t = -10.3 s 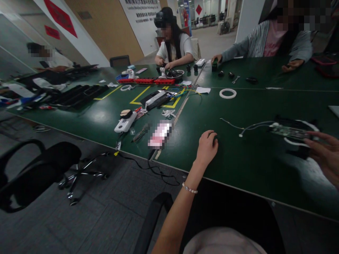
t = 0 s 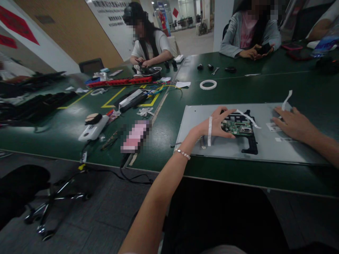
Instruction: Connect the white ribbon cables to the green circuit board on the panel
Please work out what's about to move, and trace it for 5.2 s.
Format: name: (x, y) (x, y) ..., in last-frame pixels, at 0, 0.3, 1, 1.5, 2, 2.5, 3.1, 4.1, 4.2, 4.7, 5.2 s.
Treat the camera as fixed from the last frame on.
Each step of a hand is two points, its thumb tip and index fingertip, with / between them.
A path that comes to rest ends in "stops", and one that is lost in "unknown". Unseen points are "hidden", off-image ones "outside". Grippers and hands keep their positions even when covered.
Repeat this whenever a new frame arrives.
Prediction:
white tape strip: (210, 131) (212, 132) (213, 131) (224, 137) (228, 138) (232, 145) (234, 148) (242, 141) (243, 134) (230, 112) (225, 115)
white tape strip: hidden (286, 100) (263, 116) (255, 134) (255, 132) (253, 136) (257, 136) hidden hidden hidden hidden
left hand: (233, 138)/(237, 110) (235, 137)/(236, 110) (241, 131)/(242, 106) (256, 133)/(255, 139) (251, 133)/(245, 138) (248, 137)/(240, 141) (243, 140)/(235, 140) (236, 132)/(228, 138) (237, 119)/(227, 131) (231, 112)/(224, 123) (218, 113)/(218, 114)

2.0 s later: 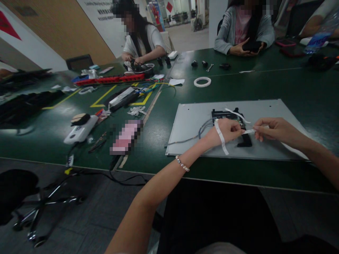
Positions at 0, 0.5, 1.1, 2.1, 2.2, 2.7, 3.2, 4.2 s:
white tape strip: (221, 138) (226, 144) (228, 148) (236, 141) (236, 133) (223, 111) (218, 114) (205, 122)
left hand: (244, 132)/(239, 137) (241, 136)/(233, 140) (237, 140)/(229, 139) (229, 132)/(221, 138) (229, 119)/(220, 131) (223, 110)/(217, 122) (211, 112)/(211, 113) (205, 120)/(205, 116)
right hand: (254, 129)/(254, 133) (251, 135)/(255, 135) (261, 131)/(265, 128) (232, 144)/(232, 141) (232, 136)/(233, 135) (222, 120)/(222, 120) (223, 120)/(217, 112) (211, 136)/(207, 135)

